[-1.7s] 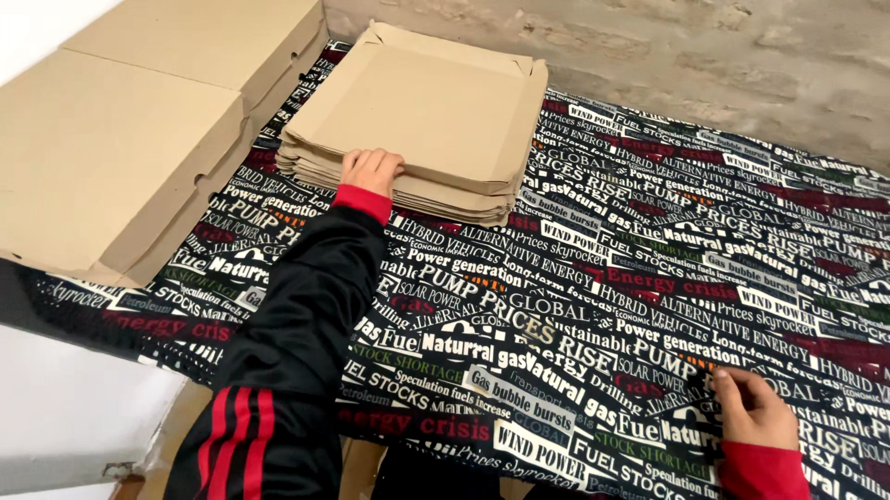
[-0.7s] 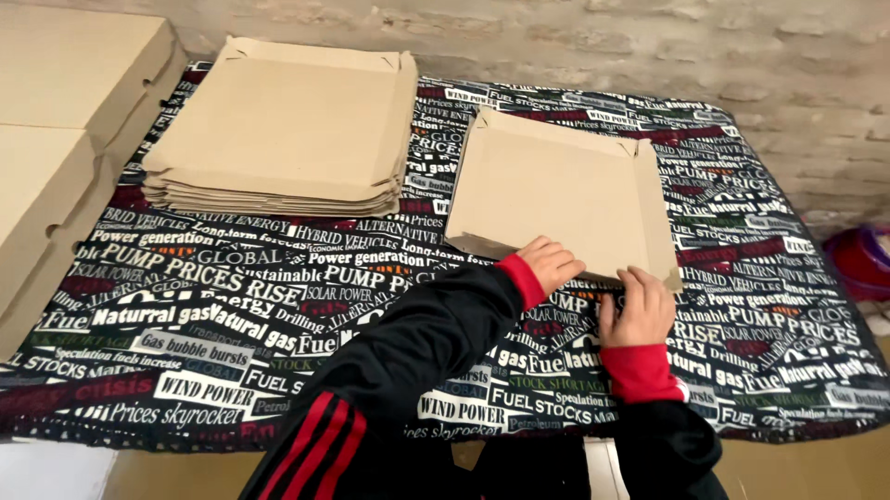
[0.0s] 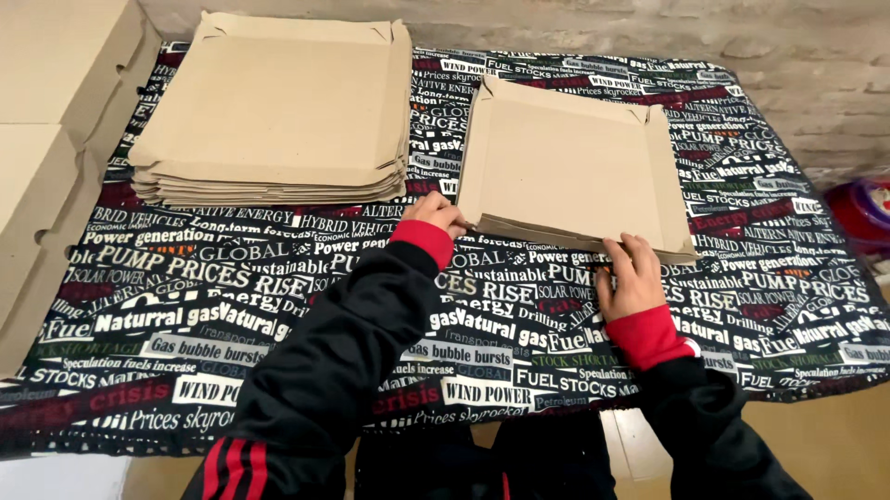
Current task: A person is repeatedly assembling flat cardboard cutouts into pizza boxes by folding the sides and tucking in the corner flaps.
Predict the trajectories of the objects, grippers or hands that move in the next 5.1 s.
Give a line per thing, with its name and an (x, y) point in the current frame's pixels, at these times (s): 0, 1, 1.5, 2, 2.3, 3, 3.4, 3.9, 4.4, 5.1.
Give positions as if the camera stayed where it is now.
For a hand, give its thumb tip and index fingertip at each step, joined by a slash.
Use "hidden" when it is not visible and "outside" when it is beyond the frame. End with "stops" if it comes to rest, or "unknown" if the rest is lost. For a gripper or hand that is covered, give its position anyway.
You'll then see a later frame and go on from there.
brown cardboard pizza box cutout: (570, 167) (576, 163) (578, 162) (585, 165) (585, 163) (584, 160) (586, 166) (667, 171) (659, 173) (599, 174)
left hand: (462, 231)/(458, 225) (485, 211)/(481, 209) (480, 218)/(479, 215) (487, 222)/(490, 220) (482, 210)/(482, 206) (472, 207)/(474, 202) (468, 208)/(471, 203) (471, 216)/(477, 213) (476, 220)/(480, 216) (497, 233)/(497, 232)
right hand: (604, 270)/(606, 239) (595, 266)/(605, 240) (596, 266)/(608, 238) (595, 266)/(607, 237) (600, 265)/(609, 242) (510, 250)/(530, 218) (525, 251)/(524, 238) (657, 238)/(674, 239) (576, 223)/(581, 214) (536, 251)/(534, 232)

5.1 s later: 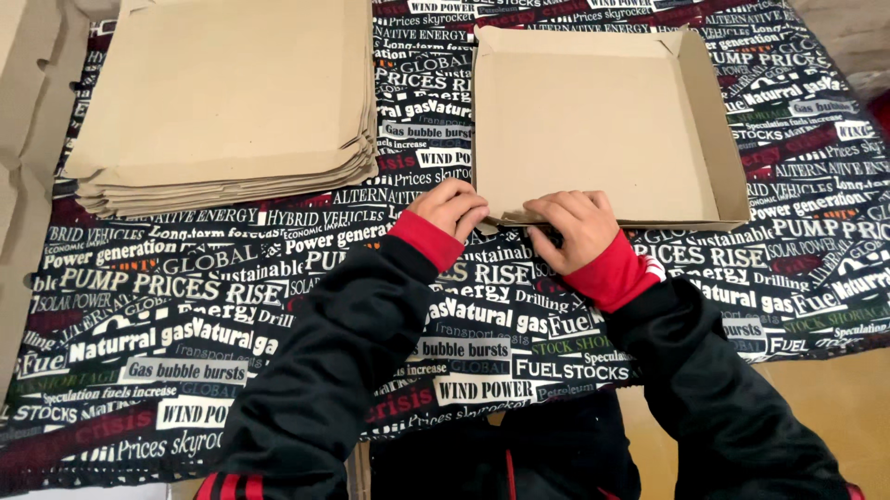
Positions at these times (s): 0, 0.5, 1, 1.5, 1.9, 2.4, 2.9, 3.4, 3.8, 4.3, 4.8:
left hand: (485, 209)/(485, 206) (514, 207)/(507, 200) (470, 203)/(483, 185) (474, 226)/(500, 212) (484, 234)/(505, 222) (487, 230)/(506, 214) (478, 214)/(467, 211) (490, 211)/(489, 207) (507, 204)/(507, 201) (511, 206)/(509, 211) (503, 204)/(505, 199)
right hand: (530, 227)/(526, 205) (526, 231)/(526, 210) (537, 222)/(536, 208) (557, 218)/(549, 211) (561, 208)/(558, 202) (547, 225)/(548, 215) (549, 214)/(549, 210) (534, 215)/(540, 215) (540, 215)/(546, 213) (539, 212)/(545, 213) (538, 222)/(538, 214)

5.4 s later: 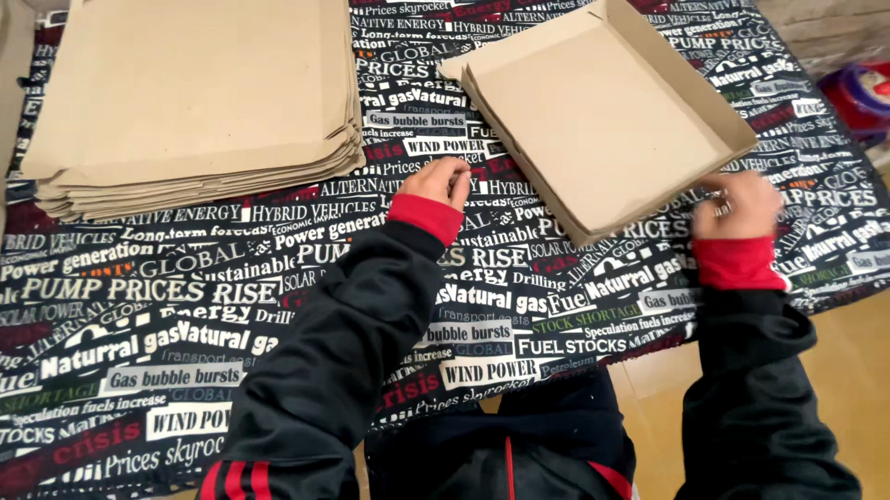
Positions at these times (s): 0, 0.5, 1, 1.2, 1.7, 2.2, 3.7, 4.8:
brown cardboard pizza box cutout: (595, 118) (601, 114) (657, 110) (660, 107) (597, 118) stops
left hand: (464, 175)/(465, 173) (466, 178)/(466, 175) (472, 180)/(471, 176) (468, 183)/(468, 178) (479, 205)/(492, 186) (480, 199)/(480, 198) (487, 206)/(485, 201) (501, 196)/(494, 200)
right hand: (691, 205)/(677, 199) (545, 207)/(552, 182) (644, 200)/(659, 182) (574, 179)/(579, 165) (524, 213)/(523, 188) (538, 208)/(533, 191) (552, 203)/(550, 200) (538, 198)/(535, 200)

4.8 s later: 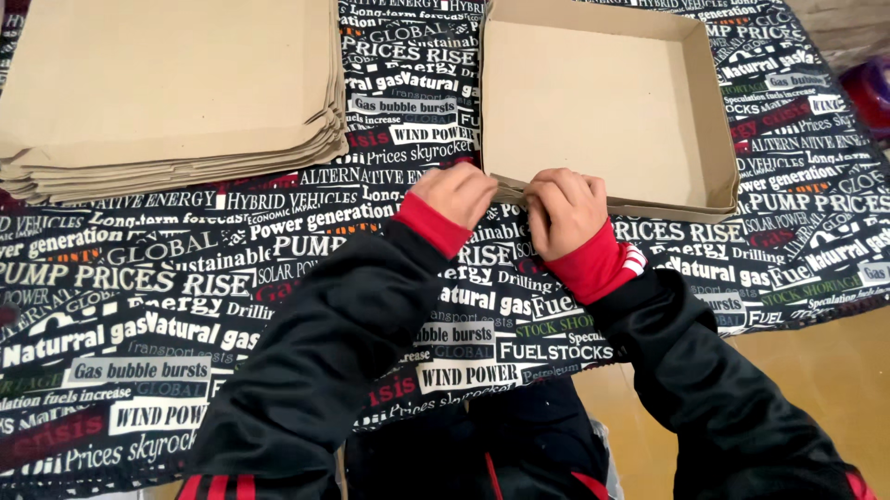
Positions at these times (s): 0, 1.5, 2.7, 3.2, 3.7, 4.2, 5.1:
brown cardboard pizza box cutout: (604, 107) (653, 84) (586, 93) stops
left hand: (493, 191)/(486, 196) (435, 160)/(443, 152) (453, 188)/(455, 176) (478, 187)/(459, 165) (445, 186)/(455, 170) (455, 178)/(456, 170) (457, 173)/(454, 171)
right hand: (532, 195)/(528, 197) (597, 172)/(597, 142) (505, 195)/(502, 167) (515, 189)/(513, 183) (511, 192)/(517, 191) (511, 194)/(510, 183) (512, 193)/(510, 183)

